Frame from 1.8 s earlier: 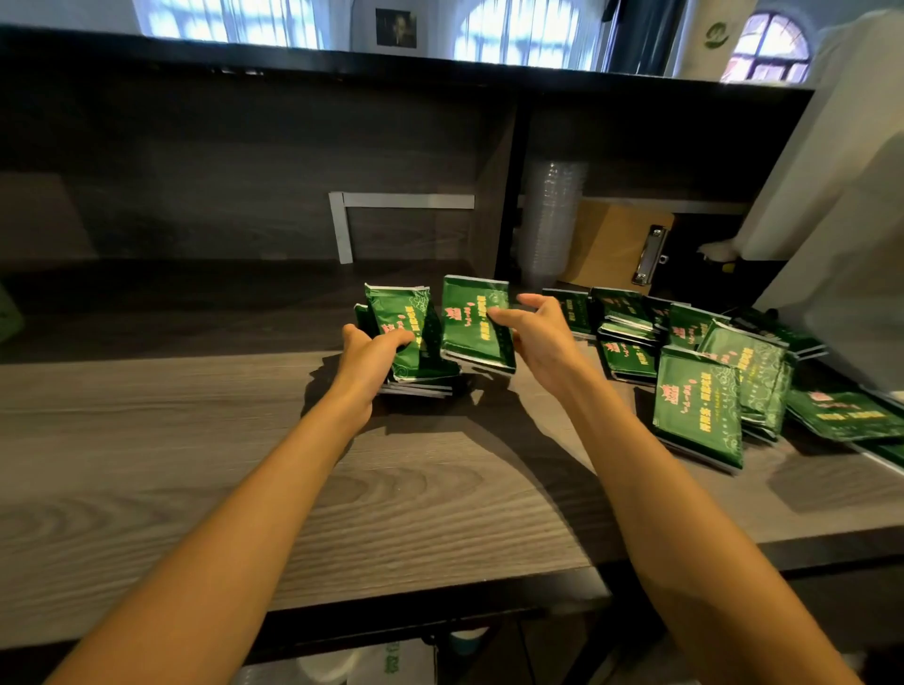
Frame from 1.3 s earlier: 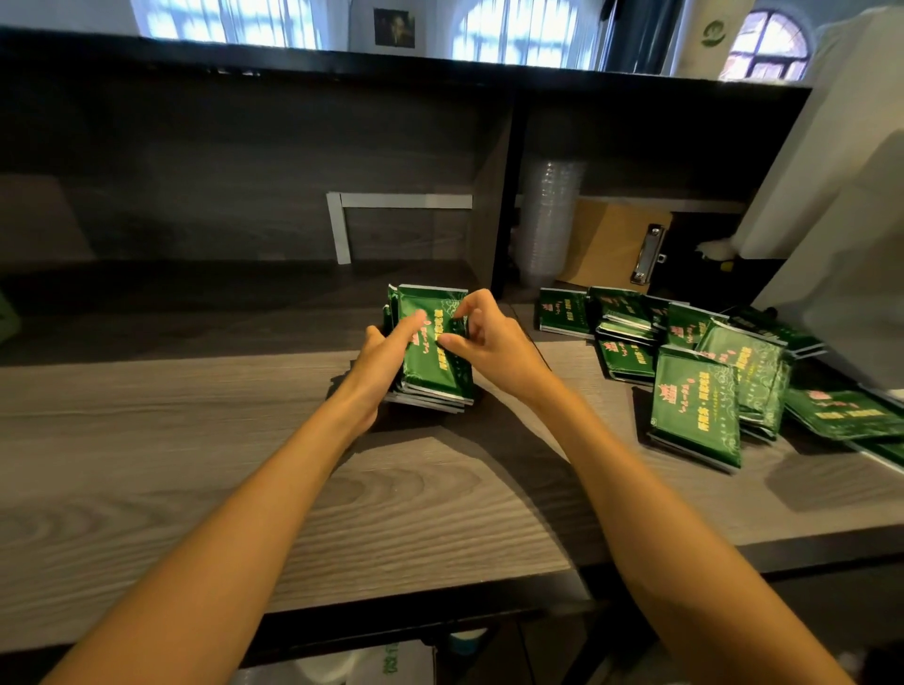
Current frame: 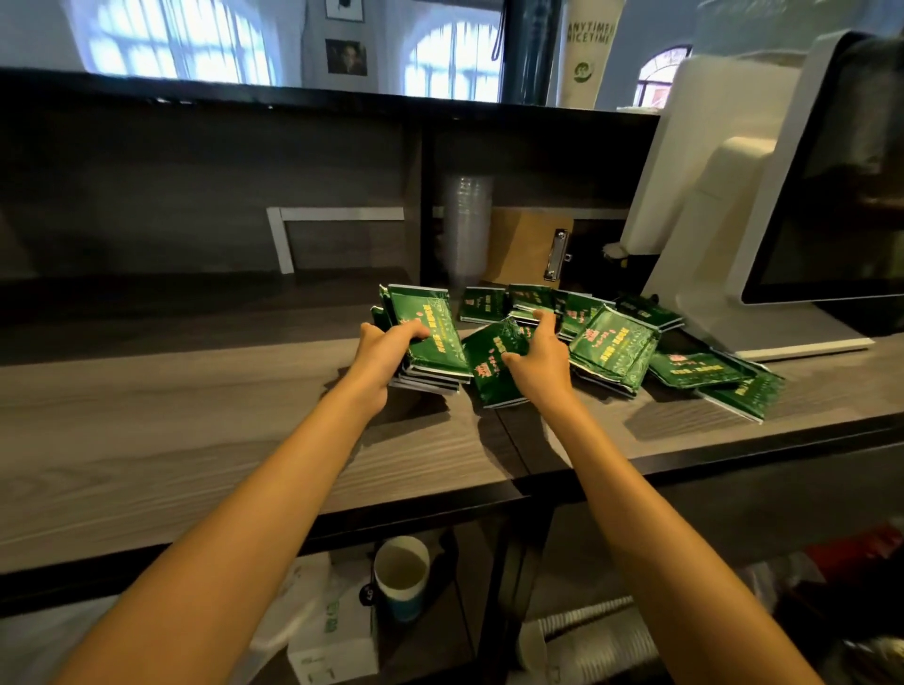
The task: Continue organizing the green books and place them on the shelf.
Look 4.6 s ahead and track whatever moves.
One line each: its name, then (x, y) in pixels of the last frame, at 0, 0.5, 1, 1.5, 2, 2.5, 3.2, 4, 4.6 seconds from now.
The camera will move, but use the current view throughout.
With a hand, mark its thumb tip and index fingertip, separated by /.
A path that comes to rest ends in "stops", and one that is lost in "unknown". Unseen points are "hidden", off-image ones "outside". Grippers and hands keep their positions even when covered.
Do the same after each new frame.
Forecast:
first stack of green booklets: (425, 339) (352, 327) (369, 330) (458, 325) (467, 336) (372, 329) (393, 338) (484, 339) (441, 332)
green booklet: (496, 362) (416, 305) (367, 313) hidden hidden hidden hidden hidden hidden
green booklet: (614, 347) (614, 347) (614, 347) (615, 344) (535, 339) (455, 358) (407, 313) hidden hidden
green booklet: hidden hidden hidden hidden (614, 352) (614, 352) (614, 352) (618, 343) (504, 352)
left hand: (426, 327)/(386, 329) (350, 314)/(329, 318) (366, 298)/(340, 319) (454, 308)/(431, 311) (466, 320)/(439, 324) (370, 312)/(343, 317) (381, 304)/(351, 322) (486, 331)/(463, 332) (443, 329)/(432, 331)
right hand: (508, 355)/(533, 318) (435, 306)/(439, 293) (379, 311)/(392, 307) (530, 315)/(575, 298) (506, 361)/(526, 331) (434, 363)/(469, 325) (415, 315)/(426, 317) (572, 351)/(618, 329) (483, 368)/(507, 337)

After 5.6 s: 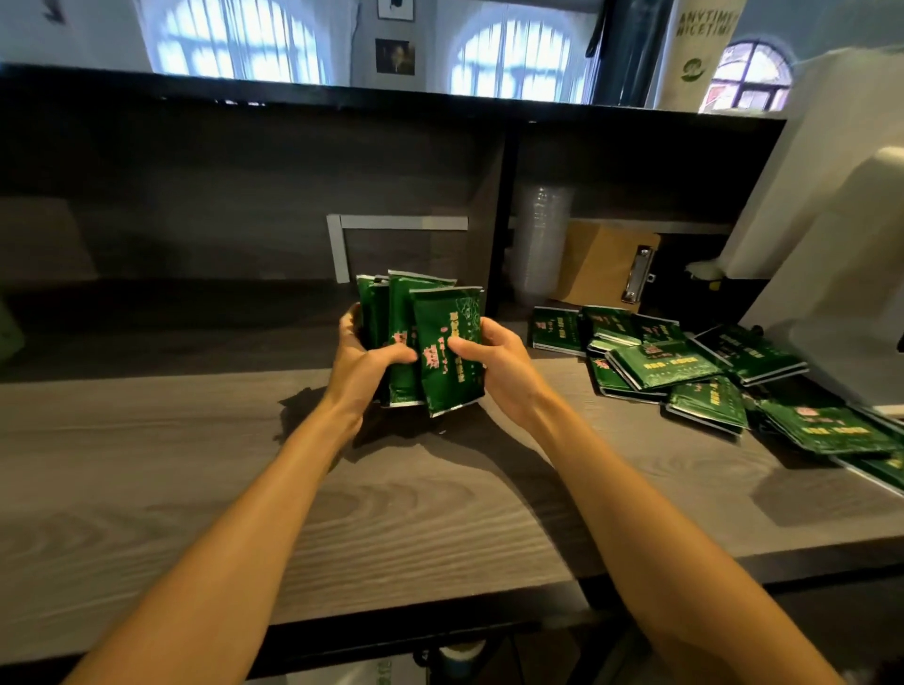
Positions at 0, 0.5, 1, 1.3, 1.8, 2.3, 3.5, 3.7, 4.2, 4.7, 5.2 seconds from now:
first stack of green booklets: (421, 343) (428, 366) (425, 373) (426, 372) (429, 369) (443, 357) (444, 364) (443, 363) (429, 360) (415, 357) (443, 370)
green booklet: (664, 363) (664, 363) (664, 363) (664, 363) (664, 363) (664, 363) (568, 373) (570, 374) (527, 305) (414, 331) hidden
left hand: (416, 356)/(379, 310) (424, 368)/(406, 306) (436, 334)/(364, 279) (455, 349)/(387, 289) (443, 370)/(407, 327) (448, 351)/(451, 337) (445, 351)/(451, 351) (443, 350)/(449, 352) (430, 345)/(438, 347) (381, 306)/(422, 335) (435, 399)/(425, 328)
right hand: (446, 347)/(443, 328) (432, 396)/(435, 331) (431, 394)/(439, 312) (443, 406)/(432, 332) (444, 394)/(436, 333) (473, 331)/(463, 328) (536, 384)/(572, 352) (545, 387)/(567, 361) (532, 325)/(522, 295) (431, 365)/(411, 349) (451, 403)/(441, 342)

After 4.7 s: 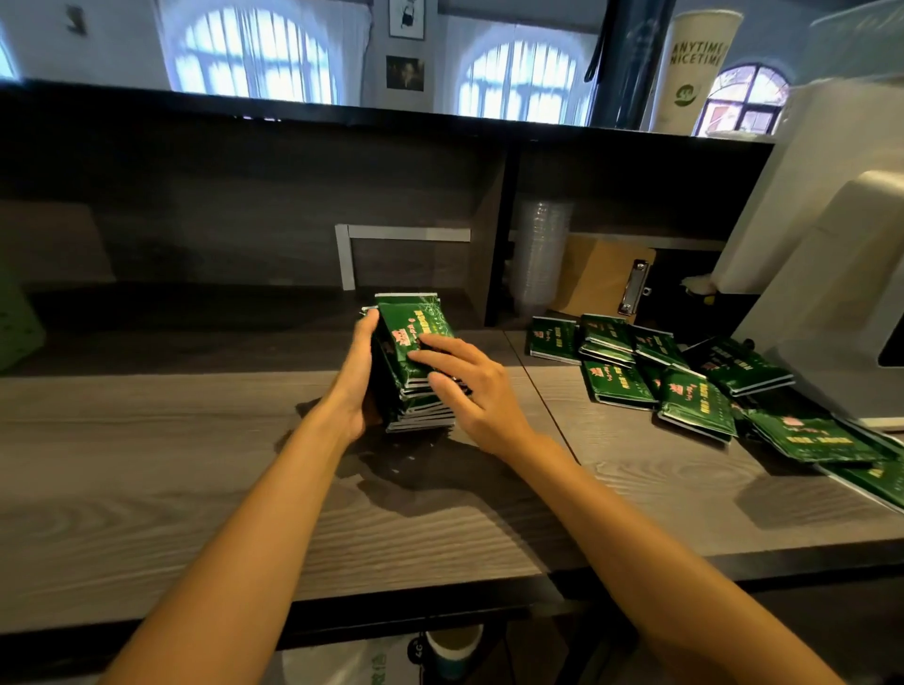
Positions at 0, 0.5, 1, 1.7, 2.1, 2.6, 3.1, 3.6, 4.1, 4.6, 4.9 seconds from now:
first stack of green booklets: (415, 360) (442, 373) (438, 376) (442, 373) (389, 277) outside hidden hidden outside outside outside
left hand: (385, 311)/(423, 339) (433, 399)/(426, 333) (457, 366)/(378, 301) (443, 399)/(410, 344) (390, 265)/(374, 295) outside unknown
right hand: (431, 367)/(412, 352) (449, 403)/(441, 346) (444, 417)/(442, 346) (449, 418)/(447, 367) (403, 277)/(401, 283) outside unknown

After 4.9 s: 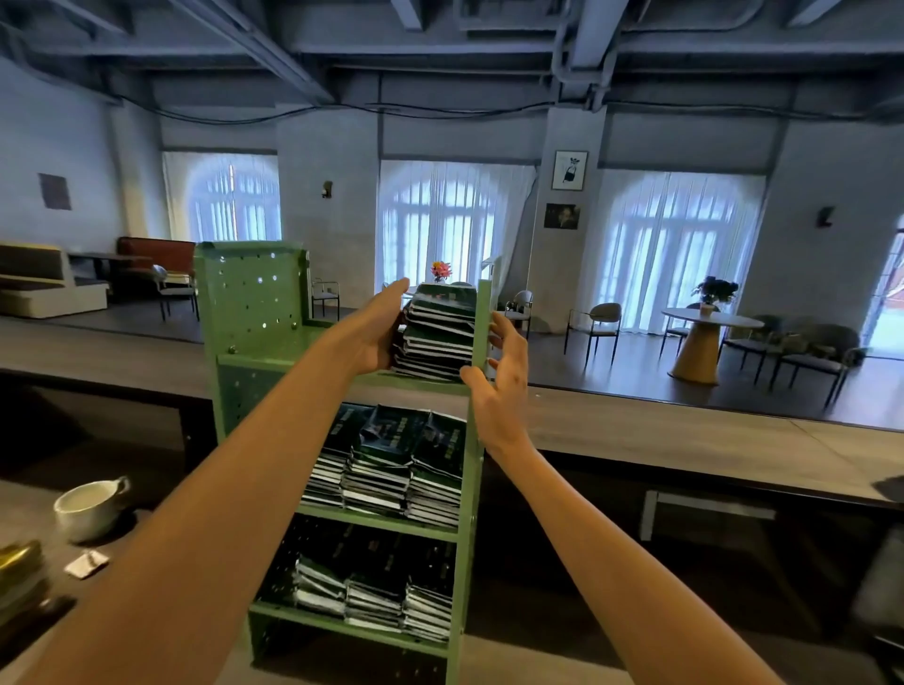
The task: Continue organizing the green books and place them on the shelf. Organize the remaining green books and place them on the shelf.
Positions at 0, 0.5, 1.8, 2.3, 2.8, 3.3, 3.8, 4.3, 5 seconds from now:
left hand: (412, 284)/(440, 321) (447, 326)/(454, 324) outside/(808, 671) outside outside outside outside/(769, 658) outside/(762, 652) outside/(798, 683)
right hand: (461, 368)/(484, 312) (464, 365)/(485, 312) outside outside outside outside outside outside outside

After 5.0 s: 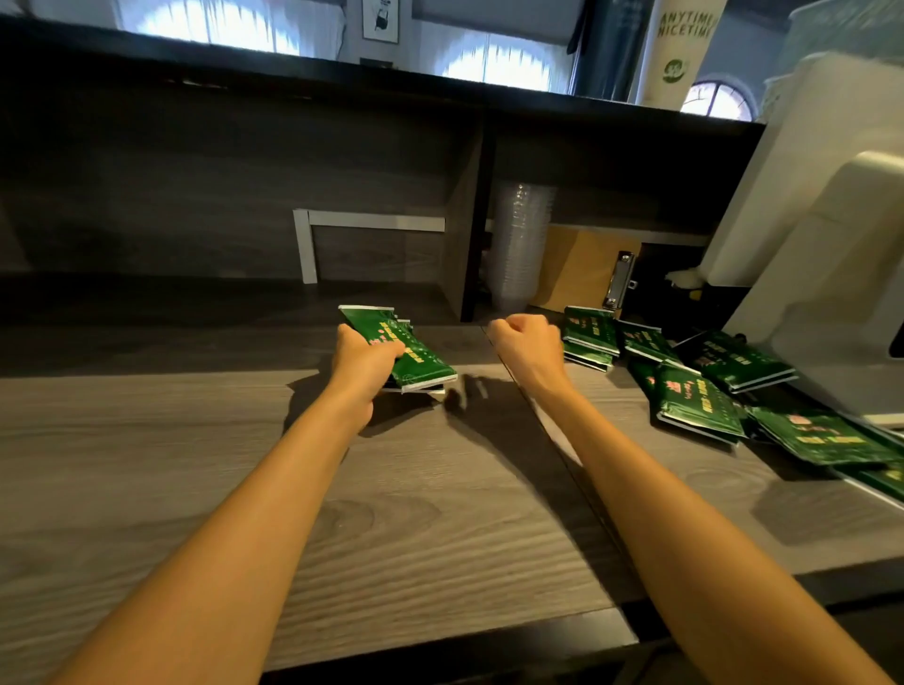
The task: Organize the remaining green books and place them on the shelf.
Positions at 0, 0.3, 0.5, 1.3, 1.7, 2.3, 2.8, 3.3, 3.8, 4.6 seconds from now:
second stack of green booklets: (401, 352) (418, 369) (419, 370) (431, 367) (378, 364) (382, 347) (389, 347) (397, 359) (406, 349) (548, 388)
green booklet: (590, 329) (590, 329) (585, 328) (544, 329) (450, 369) (472, 302) (390, 340) hidden hidden hidden
green booklet: (588, 356) (583, 358) (580, 360) (528, 385) (498, 399) (506, 378) (513, 373) (496, 329) (408, 336) hidden
left hand: (403, 349)/(378, 333) (418, 361)/(358, 312) (419, 364)/(362, 312) (428, 359)/(383, 303) (361, 357)/(367, 325) (357, 316)/(374, 312) (401, 346)/(351, 302) (373, 331)/(396, 327) (419, 342)/(393, 320) (554, 377)/(508, 321)
right hand: (498, 325)/(491, 341) (524, 357)/(555, 334) (509, 355)/(531, 358) (525, 347)/(546, 332) (445, 382)/(454, 363) (491, 322)/(483, 316) (485, 356)/(534, 348) (509, 336)/(521, 324) (432, 350)/(433, 334) (638, 407)/(680, 387)

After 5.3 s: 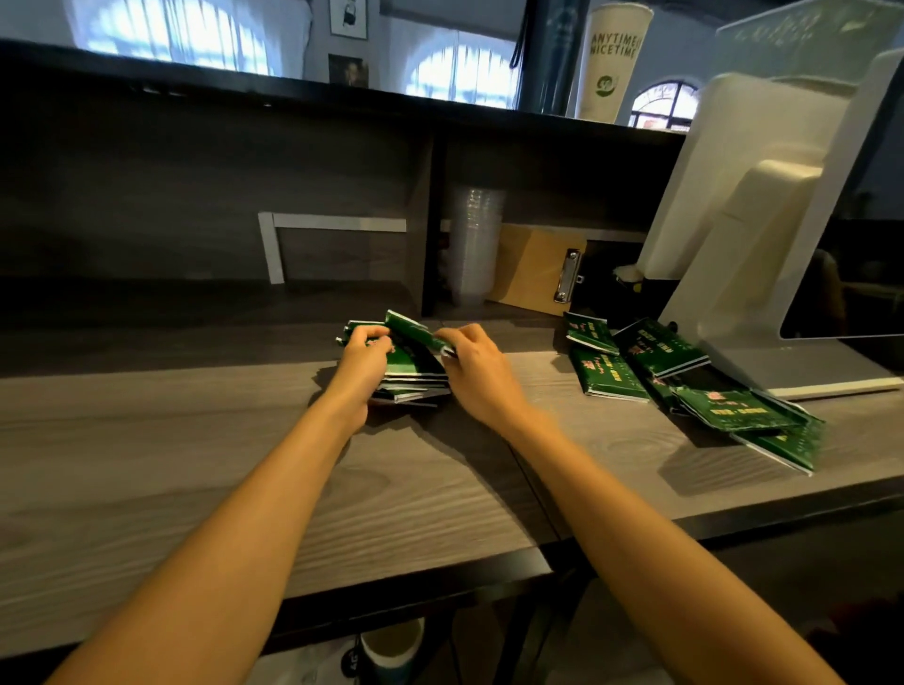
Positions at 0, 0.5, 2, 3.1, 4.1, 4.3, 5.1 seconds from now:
second stack of green booklets: (401, 366) (413, 353) (416, 349) (462, 333) (360, 344) (370, 344) (407, 352)
green booklet: (609, 374) (613, 377) (417, 336) hidden hidden hidden hidden
green booklet: (590, 333) (590, 333) (590, 333) (527, 325) (448, 346) (432, 318) (414, 364)
left hand: (386, 337)/(394, 330) (422, 346)/(394, 321) (411, 313)/(392, 317) (474, 320)/(441, 310) (371, 332)/(342, 315) (378, 330)/(352, 314) (405, 361)/(366, 277)
right hand: (450, 356)/(437, 328) (539, 348)/(552, 348) (449, 348)/(447, 337) (521, 346)/(523, 341) (467, 342)/(483, 328) (448, 334)/(459, 316) (406, 379)/(406, 319)

